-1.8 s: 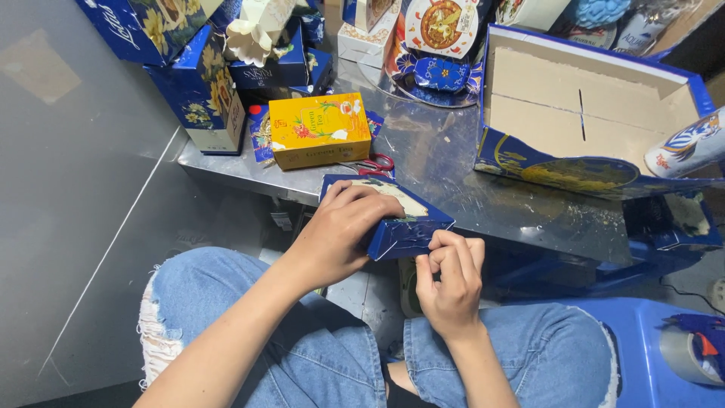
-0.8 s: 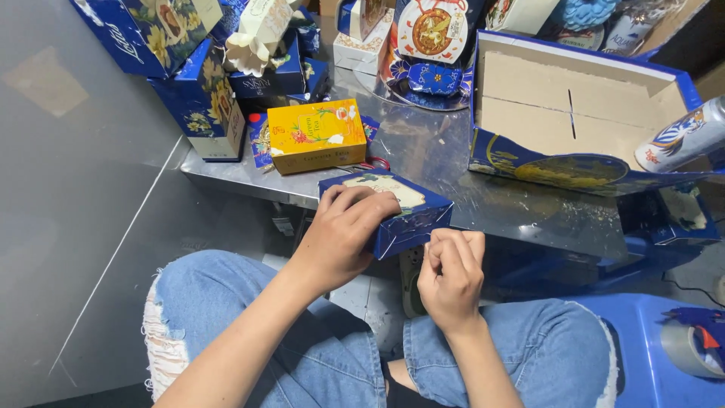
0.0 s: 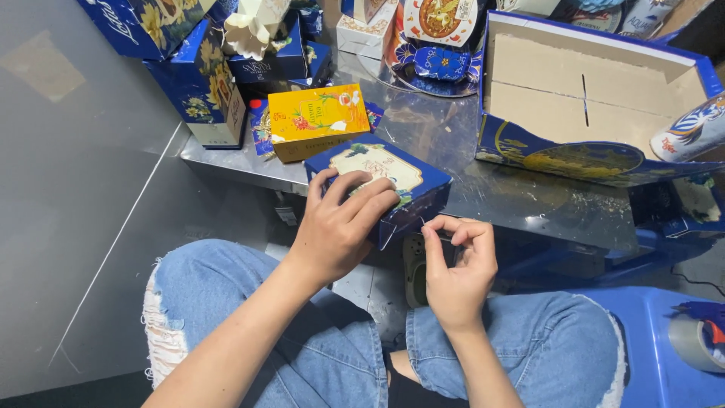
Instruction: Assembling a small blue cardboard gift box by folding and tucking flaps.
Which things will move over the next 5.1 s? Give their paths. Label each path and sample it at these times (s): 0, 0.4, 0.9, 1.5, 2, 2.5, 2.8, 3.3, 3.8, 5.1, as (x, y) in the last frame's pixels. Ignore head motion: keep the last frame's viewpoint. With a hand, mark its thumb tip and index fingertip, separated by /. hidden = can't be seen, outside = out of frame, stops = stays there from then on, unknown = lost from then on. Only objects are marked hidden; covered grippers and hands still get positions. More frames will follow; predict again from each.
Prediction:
left hand: (359, 222)/(396, 194) (338, 182)/(366, 172) (346, 192)/(349, 161) (381, 233)/(407, 196) (372, 224)/(403, 192) (386, 212)/(414, 204) (332, 198)/(362, 168) (363, 196)/(354, 155) (387, 233)/(384, 183) (383, 222)/(406, 220)
right hand: (429, 225)/(450, 247) (425, 236)/(453, 256) (436, 238)/(472, 233) (417, 236)/(432, 254) (433, 227)/(443, 239) (429, 230)/(450, 251) (404, 257)/(430, 274) (420, 240)/(442, 261) (416, 238)/(440, 259) (414, 237)/(434, 241)

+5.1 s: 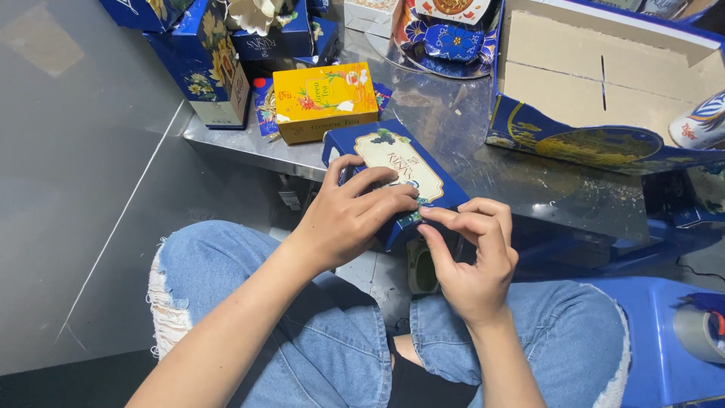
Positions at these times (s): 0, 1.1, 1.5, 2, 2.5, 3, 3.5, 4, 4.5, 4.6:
left hand: (391, 208)/(415, 205) (408, 211)/(411, 209) (407, 216)/(412, 212) (340, 178)/(346, 147) (377, 200)/(372, 172) (390, 218)/(411, 206) (390, 216)/(415, 210) (349, 173)/(358, 139) (395, 211)/(387, 176) (399, 213)/(389, 174)
right hand: (423, 223)/(444, 227) (433, 220)/(451, 251) (434, 222)/(444, 256) (416, 229)/(429, 258) (426, 225)/(454, 254) (427, 224)/(464, 231) (433, 215)/(447, 260) (377, 246)/(392, 291) (467, 214)/(487, 241) (459, 219)/(481, 237)

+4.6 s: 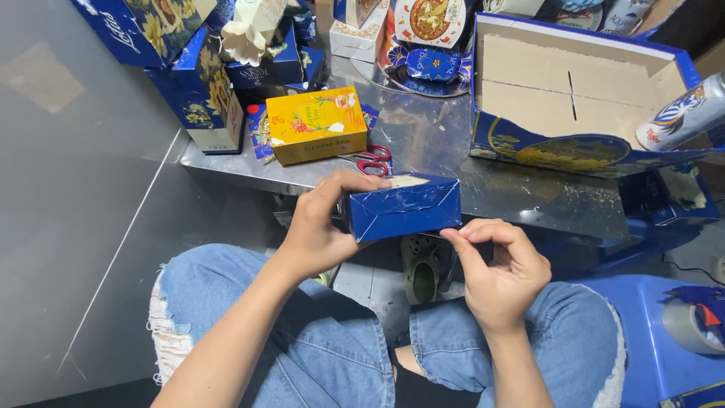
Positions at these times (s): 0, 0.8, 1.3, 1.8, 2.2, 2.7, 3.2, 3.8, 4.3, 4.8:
left hand: (390, 225)/(378, 188) (381, 232)/(383, 198) (377, 245)/(394, 212) (396, 267)/(393, 183) (392, 228)/(383, 227) (405, 242)/(398, 245) (396, 235)/(394, 232) (393, 235)/(384, 226) stops
right hand: (446, 227)/(468, 242) (431, 232)/(457, 209) (437, 238)/(454, 247) (414, 258)/(443, 211) (406, 262)/(407, 220) (409, 263)/(407, 226) (409, 263)/(410, 227) (398, 262)/(405, 224) stops

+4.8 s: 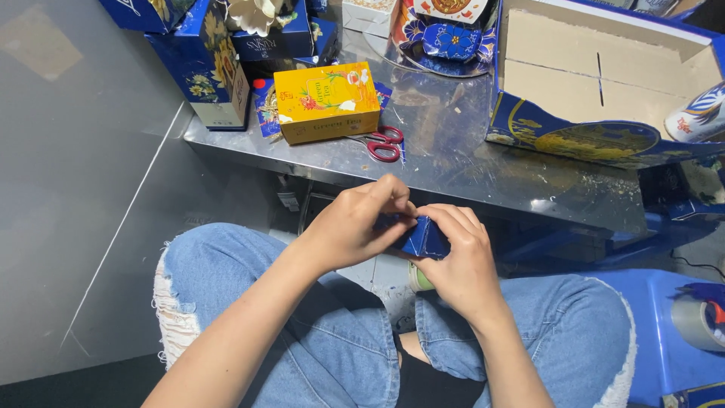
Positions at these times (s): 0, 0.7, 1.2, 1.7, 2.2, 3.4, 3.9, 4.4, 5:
left hand: (410, 225)/(404, 211) (412, 221)/(405, 209) (423, 225)/(424, 223) (413, 221)/(404, 210) (429, 222)/(415, 225) (436, 235)/(416, 232) (407, 207)/(386, 203) (432, 228)/(402, 211) (428, 229)/(402, 211)
right hand: (411, 252)/(415, 212) (414, 250)/(418, 210) (408, 251)/(413, 216) (409, 251)/(421, 207) (414, 257)/(424, 209) (417, 257)/(421, 211) (410, 252)/(419, 203) (427, 234)/(434, 202) (428, 232)/(432, 208)

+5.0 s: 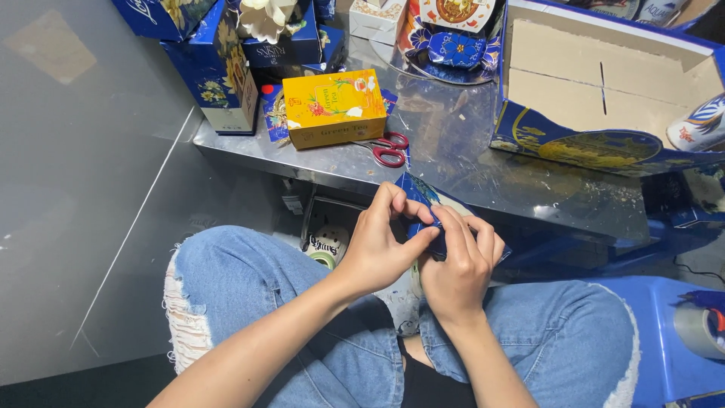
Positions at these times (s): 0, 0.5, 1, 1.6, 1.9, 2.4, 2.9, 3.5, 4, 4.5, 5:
left hand: (430, 231)/(406, 213) (426, 221)/(403, 208) (424, 227)/(418, 232) (417, 216)/(395, 204) (416, 225)/(411, 222) (423, 217)/(418, 227) (389, 187)/(367, 163) (429, 229)/(408, 205) (348, 180)/(359, 171) (392, 221)/(368, 211) (413, 241)/(422, 197)
right hand: (430, 234)/(435, 211) (424, 239)/(431, 207) (420, 266)/(423, 215) (411, 265)/(448, 182) (413, 262)/(446, 182) (417, 256)/(449, 176) (413, 247)/(475, 170) (442, 255)/(459, 184) (411, 253)/(450, 184) (459, 239)/(512, 201) (466, 292)/(470, 234)

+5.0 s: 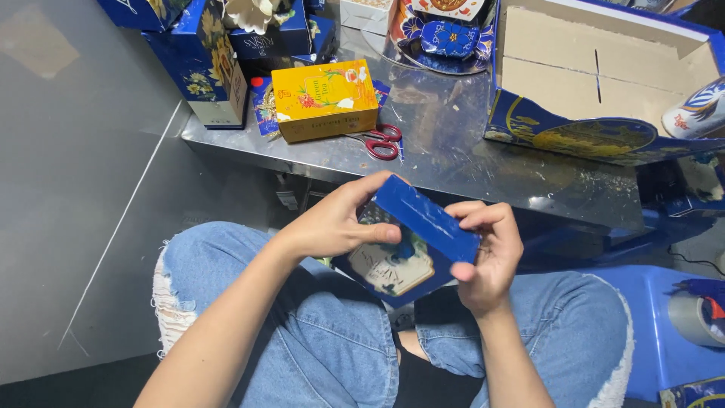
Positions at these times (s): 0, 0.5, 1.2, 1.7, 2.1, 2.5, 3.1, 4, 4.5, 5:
left hand: (409, 235)/(417, 190) (407, 253)/(421, 211) (412, 254)/(418, 217) (412, 255)/(416, 225) (414, 261)/(418, 228) (402, 252)/(403, 191) (409, 260)/(404, 191) (413, 263)/(404, 202) (415, 264)/(404, 209) (415, 252)/(403, 203)
right hand: (464, 285)/(467, 227) (390, 262)/(421, 236) (390, 253)/(426, 235) (414, 237)/(436, 222) (437, 217)/(460, 237) (464, 207)/(504, 211) (404, 252)/(441, 216) (387, 248)/(429, 232) (392, 253)/(417, 239) (387, 245)/(423, 228)

